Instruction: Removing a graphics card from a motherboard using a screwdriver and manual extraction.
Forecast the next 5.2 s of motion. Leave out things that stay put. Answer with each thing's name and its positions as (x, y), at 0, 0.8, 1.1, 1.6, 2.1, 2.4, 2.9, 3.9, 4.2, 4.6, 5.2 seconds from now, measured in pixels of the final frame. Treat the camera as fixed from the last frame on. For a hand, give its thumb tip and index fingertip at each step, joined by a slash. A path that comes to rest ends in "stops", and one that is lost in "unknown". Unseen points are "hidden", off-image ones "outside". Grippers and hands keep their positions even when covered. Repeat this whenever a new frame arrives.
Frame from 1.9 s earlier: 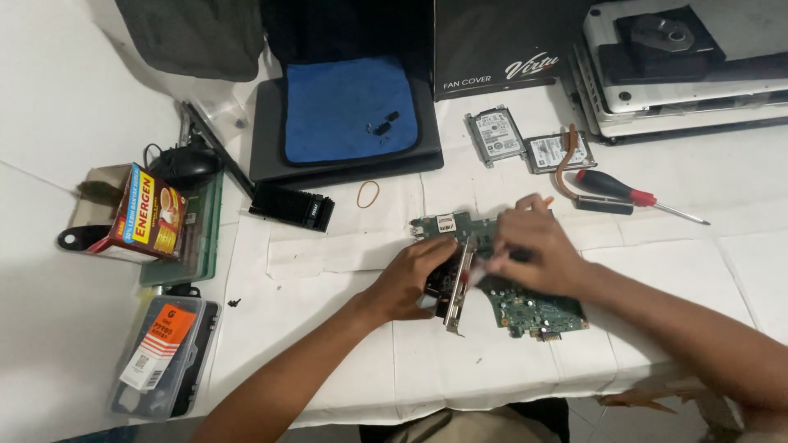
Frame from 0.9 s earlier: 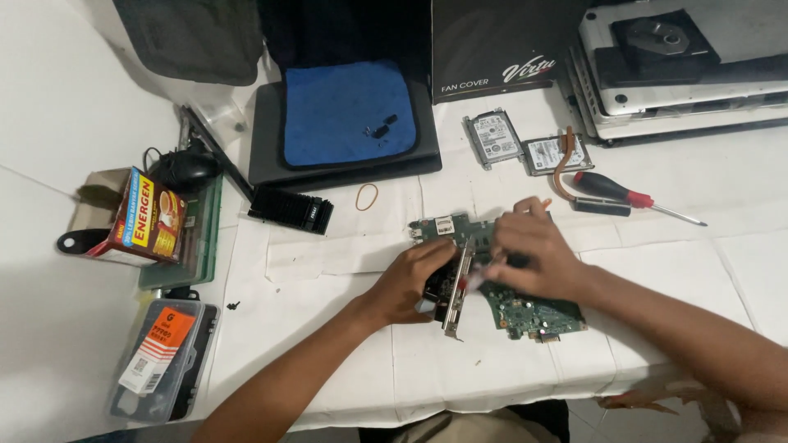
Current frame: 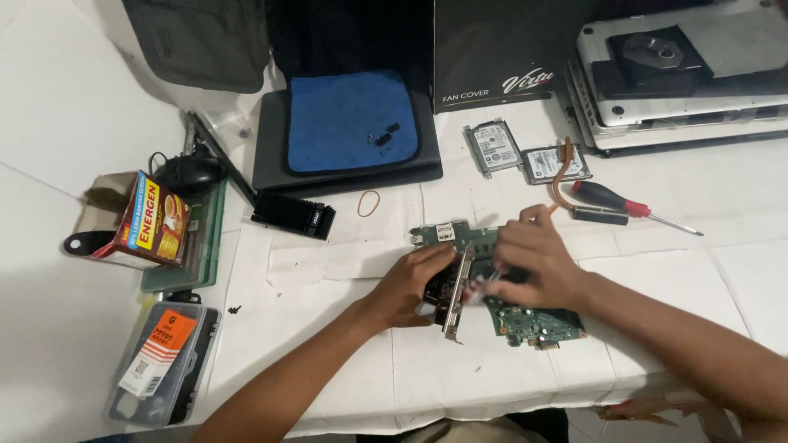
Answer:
toothbrush with red and white bristles: (497, 271) (505, 256) (500, 267) (514, 236) (499, 268) (499, 274) (518, 227) (519, 230) (518, 232) (508, 250) (516, 237)
right hand: (482, 281)/(504, 267) (487, 276)/(511, 261) (483, 287)/(506, 270) (492, 255)/(515, 245) (483, 289)/(506, 271) (480, 302)/(505, 281) (499, 236)/(519, 234) (499, 239)/(521, 236) (499, 243)/(524, 239) (484, 268)/(514, 256) (493, 249)/(520, 244)

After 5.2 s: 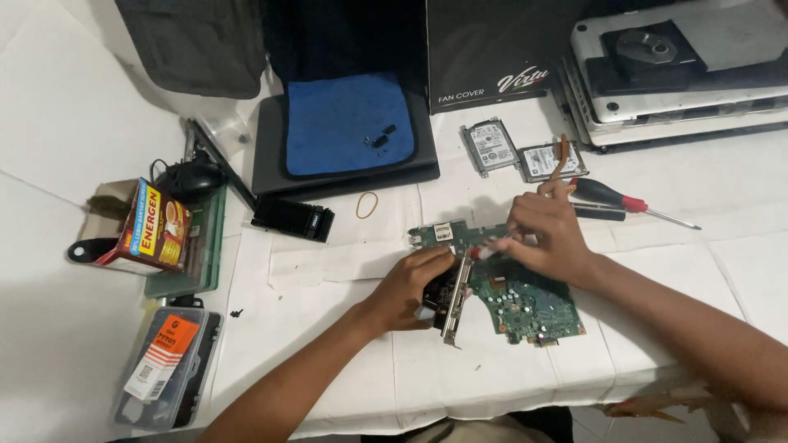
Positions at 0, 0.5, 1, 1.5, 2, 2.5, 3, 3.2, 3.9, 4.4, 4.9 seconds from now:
toothbrush with red and white bristles: (512, 234) (498, 261) (509, 235) (503, 251) (498, 262) (495, 275) (509, 244) (498, 264) (495, 274) (510, 234) (494, 278)
right hand: (490, 247)/(517, 241) (480, 278)/(504, 265) (487, 252)/(510, 242) (482, 269)/(507, 256) (478, 277)/(504, 262) (475, 300)/(497, 277) (489, 261)/(514, 248) (476, 288)/(500, 270) (473, 299)/(499, 278) (488, 245)/(512, 241) (473, 303)/(495, 282)

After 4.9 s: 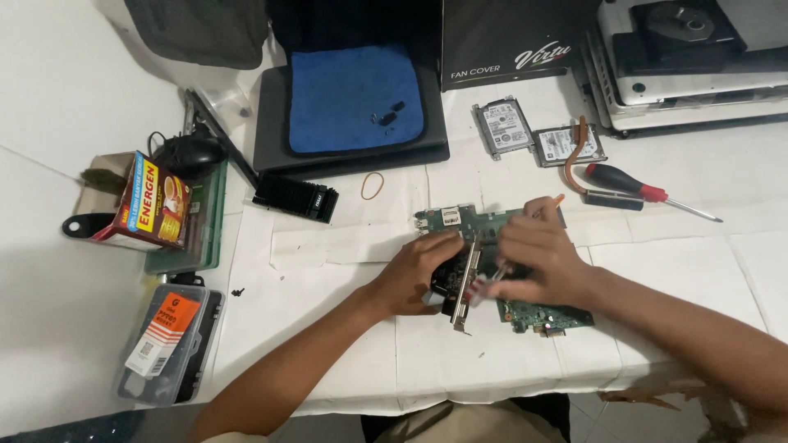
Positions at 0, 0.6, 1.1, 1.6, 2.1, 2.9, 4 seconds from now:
toothbrush with red and white bristles: (504, 267) (523, 215) (507, 252) (522, 215) (512, 240) (517, 234) (519, 228)
right hand: (481, 292)/(505, 270) (498, 234)/(520, 218) (484, 280)/(506, 256) (497, 231)/(519, 217) (486, 258)/(507, 241) (493, 257)/(516, 237) (487, 251)/(511, 231)

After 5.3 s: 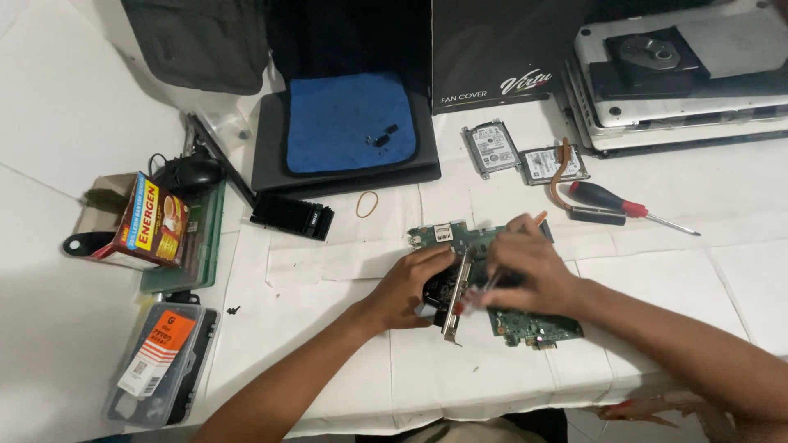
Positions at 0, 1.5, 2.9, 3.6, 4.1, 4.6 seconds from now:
black graphics card with metal bracket: (446, 293) (445, 291) (437, 264) (437, 251) (432, 248) (438, 254)
toothbrush with red and white bristles: (496, 276) (505, 243) (544, 222) (496, 243) (478, 259) (477, 260)
left hand: (454, 330)/(460, 278) (444, 326)/(459, 276) (457, 262)/(436, 228) (434, 254)/(428, 222) (401, 229)/(401, 222) (397, 241)/(415, 231)
right hand: (471, 303)/(490, 280) (483, 250)/(499, 247) (543, 218)/(530, 221) (485, 252)/(489, 246) (479, 267)/(481, 263) (473, 267)/(486, 260)

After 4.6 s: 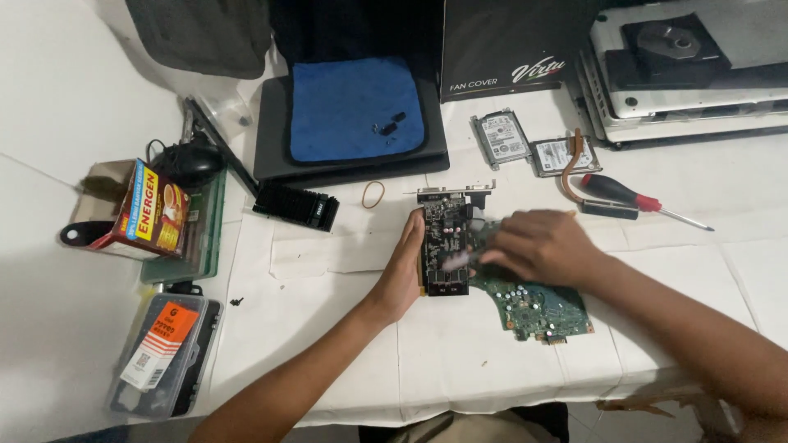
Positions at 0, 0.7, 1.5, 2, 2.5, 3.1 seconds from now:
black graphics card with metal bracket: (447, 241) (454, 244) (502, 203) (530, 166) (528, 173) (528, 173)
toothbrush with red and white bristles: (489, 249) (534, 211) (594, 174) (605, 143) (596, 144) (582, 146)
green laptop motherboard: (520, 285) (520, 285) (520, 285) (519, 272) (518, 264) (511, 263)
left hand: (406, 228)/(423, 218) (465, 246)/(441, 209) (460, 221)/(462, 189) (543, 318)/(566, 265) (540, 305)/(563, 255) (340, 242)/(351, 179)
right hand: (485, 256)/(498, 249) (511, 236)/(519, 185) (550, 169)/(552, 196) (583, 129)/(580, 143) (578, 137)/(599, 158) (571, 147)/(584, 146)

